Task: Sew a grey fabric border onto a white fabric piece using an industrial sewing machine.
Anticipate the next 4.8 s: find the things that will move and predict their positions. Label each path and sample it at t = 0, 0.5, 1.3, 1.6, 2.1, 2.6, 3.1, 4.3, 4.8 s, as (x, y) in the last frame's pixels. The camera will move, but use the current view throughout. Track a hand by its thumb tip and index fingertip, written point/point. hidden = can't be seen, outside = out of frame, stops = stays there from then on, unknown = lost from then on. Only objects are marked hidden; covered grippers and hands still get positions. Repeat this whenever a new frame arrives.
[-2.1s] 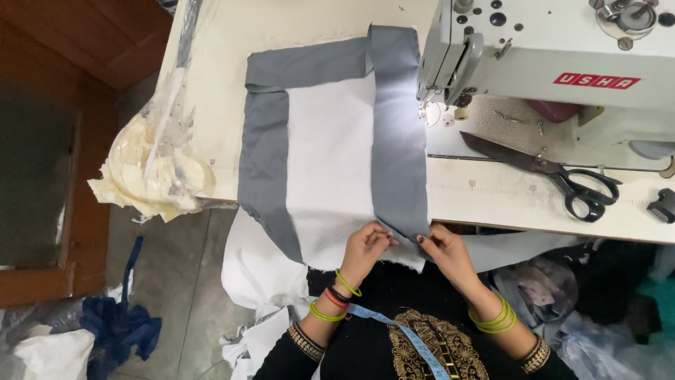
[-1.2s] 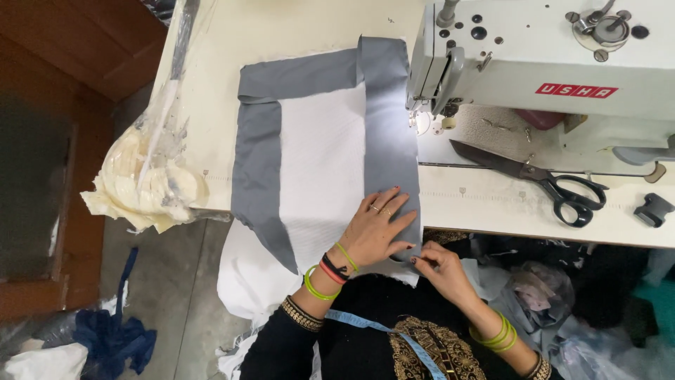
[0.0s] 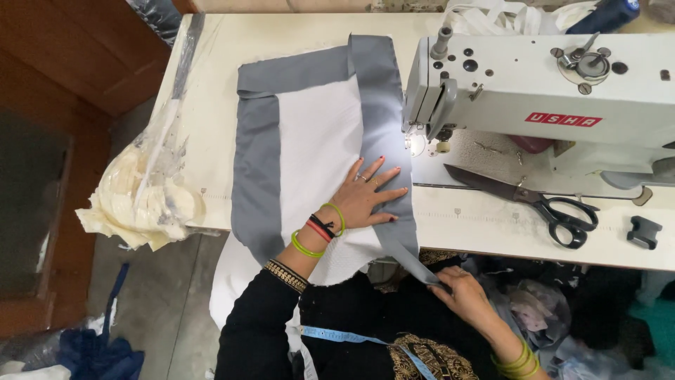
white fabric piece with grey border: (321, 158) (325, 142) (321, 146) (316, 142) (316, 136) (318, 141) (321, 140) (319, 141) (321, 125)
left hand: (394, 220)/(402, 193) (393, 189)/(406, 166) (325, 230)/(314, 204) (310, 208)/(290, 179) (344, 249)/(339, 235) (364, 248)/(355, 240) (358, 255)/(357, 244) (388, 262)/(398, 230) (394, 222)/(399, 194)
right hand: (433, 290)/(436, 281) (419, 301)/(417, 289) (415, 267)/(414, 248) (401, 272)/(397, 262) (400, 269)/(398, 266) (397, 288)/(397, 284) (406, 287)/(406, 283) (400, 292)/(402, 284) (418, 284)/(417, 268)

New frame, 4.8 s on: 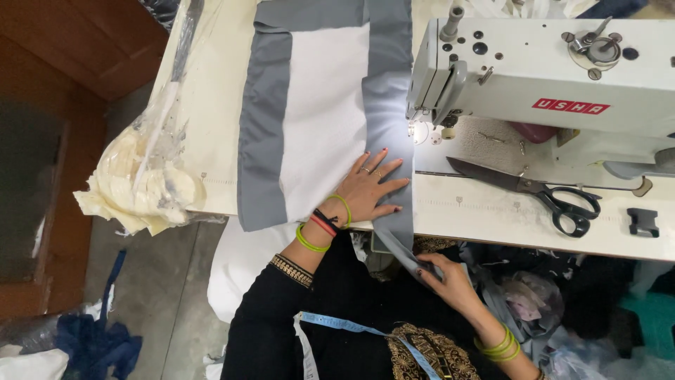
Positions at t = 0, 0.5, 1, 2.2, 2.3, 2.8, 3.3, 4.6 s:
white fabric piece with grey border: (326, 111) (330, 105) (324, 106) (323, 104) (324, 104) (323, 103) (323, 104) (319, 91)
left hand: (399, 210)/(405, 182) (397, 182)/(406, 158) (370, 228)/(363, 225) (377, 193)/(377, 185) (374, 195)/(372, 188) (384, 191)/(385, 182) (385, 205)/(398, 189) (383, 157)/(399, 150)
right hand: (421, 272)/(420, 257) (437, 279)/(441, 268) (420, 246)/(421, 236) (409, 215)/(417, 208) (411, 216)/(416, 208) (410, 218)/(410, 207) (436, 217)/(438, 204) (441, 213)/(441, 207)

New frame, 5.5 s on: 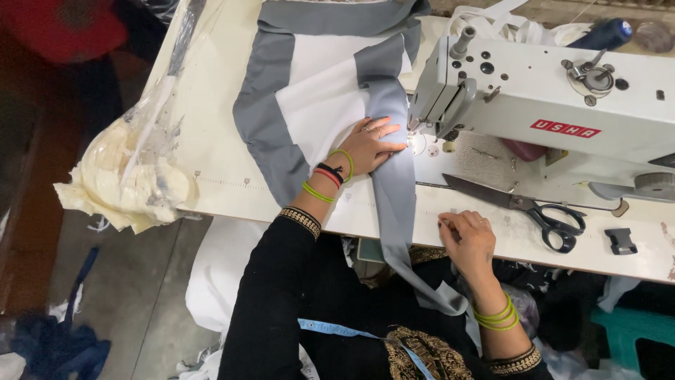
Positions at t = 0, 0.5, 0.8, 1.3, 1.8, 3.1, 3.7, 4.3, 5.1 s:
white fabric piece with grey border: (323, 93) (322, 94) (319, 141) (326, 182) (289, 178) (287, 174) (284, 172) (287, 168) (294, 174)
left hand: (389, 156)/(402, 150) (339, 133)/(330, 114) (334, 209)/(308, 194) (355, 165)/(344, 129) (254, 143)/(235, 117) (378, 128)/(384, 130) (389, 133)/(384, 125) (398, 144)/(410, 139) (418, 173)/(421, 146)
right hand: (442, 224)/(443, 217) (416, 276)/(416, 269) (408, 279)/(424, 241) (433, 280)/(431, 271) (535, 257)/(540, 240) (368, 288)/(361, 274) (359, 285)/(348, 268) (361, 287)/(349, 268) (385, 299)/(375, 285)

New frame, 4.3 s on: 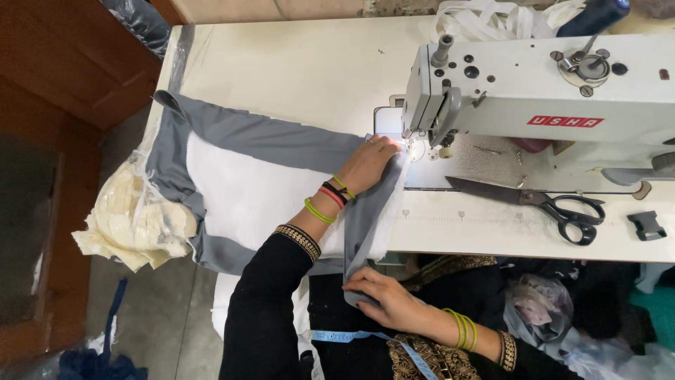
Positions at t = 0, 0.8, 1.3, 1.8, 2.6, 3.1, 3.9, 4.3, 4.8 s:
white fabric piece with grey border: (274, 194) (281, 199) (282, 205) (278, 203) (279, 196) (288, 200) (297, 207) (294, 209) (293, 211)
left hand: (385, 156)/(396, 149) (408, 183)/(408, 156) (399, 208)/(401, 185) (397, 219)/(400, 191) (338, 208)/(332, 184) (302, 204)/(280, 177) (377, 159)/(381, 147) (376, 153)/(378, 148) (371, 156)/(373, 143)
right hand: (360, 306)/(345, 288) (384, 317)/(372, 304) (385, 337)/(374, 320) (386, 332)/(375, 316) (401, 306)/(396, 299) (376, 280)/(379, 265) (409, 303)/(412, 297) (397, 283)/(409, 263) (432, 300)/(436, 295)

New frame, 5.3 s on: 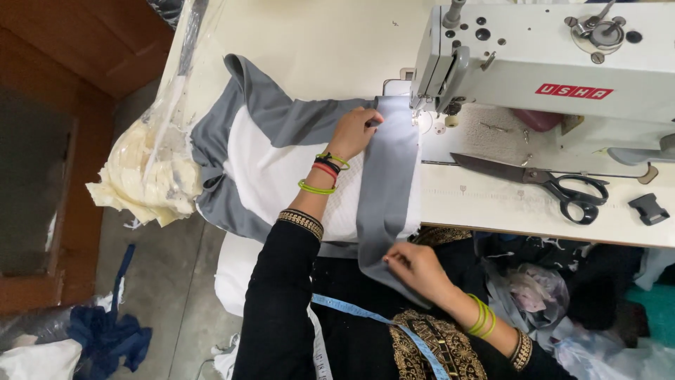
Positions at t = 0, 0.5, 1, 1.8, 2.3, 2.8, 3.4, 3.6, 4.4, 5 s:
white fabric piece with grey border: (304, 173) (304, 172) (303, 170) (302, 172) (298, 155) (299, 141) (295, 133) (295, 133) (292, 135) (289, 134)
left hand: (375, 128)/(378, 122) (374, 130)/(376, 126) (387, 150)/(386, 130) (394, 231)/(407, 207) (395, 193)/(404, 172) (398, 165)/(407, 142) (323, 144)/(303, 115) (324, 153)/(307, 124) (372, 235)/(385, 230) (358, 253)/(340, 255)
right hand: (386, 265)/(388, 258) (396, 243)/(398, 248) (404, 251)/(404, 257) (405, 269)/(405, 266) (409, 265)/(406, 258) (437, 241)/(435, 227) (521, 189)/(521, 173) (434, 236)/(428, 227) (412, 251)/(401, 241) (434, 262)/(431, 249)

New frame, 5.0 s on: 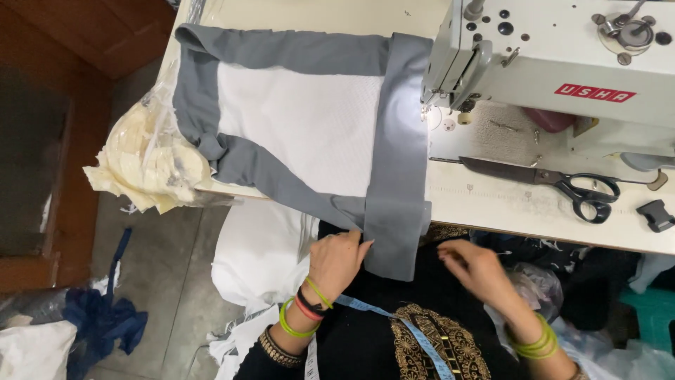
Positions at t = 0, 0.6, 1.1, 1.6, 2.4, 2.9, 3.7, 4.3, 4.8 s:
large black tailor's scissors: (545, 177) (549, 185) (542, 184) (512, 235) (500, 233) (491, 227) (482, 221) (467, 220) (453, 217)
left hand: (370, 247)/(350, 248) (408, 259)/(415, 225) (380, 250)/(396, 227) (380, 248)/(394, 226) (378, 248)/(393, 226) (378, 249)/(392, 227) (381, 251)/(398, 229) (386, 253)/(397, 231) (386, 254)/(397, 232)
right hand: (446, 259)/(442, 245) (581, 206)/(581, 193) (582, 216)/(572, 187) (541, 255)/(542, 261) (527, 246)/(524, 246) (522, 240)/(521, 243) (512, 233)/(508, 236) (491, 234)/(497, 241) (476, 231)/(487, 238)

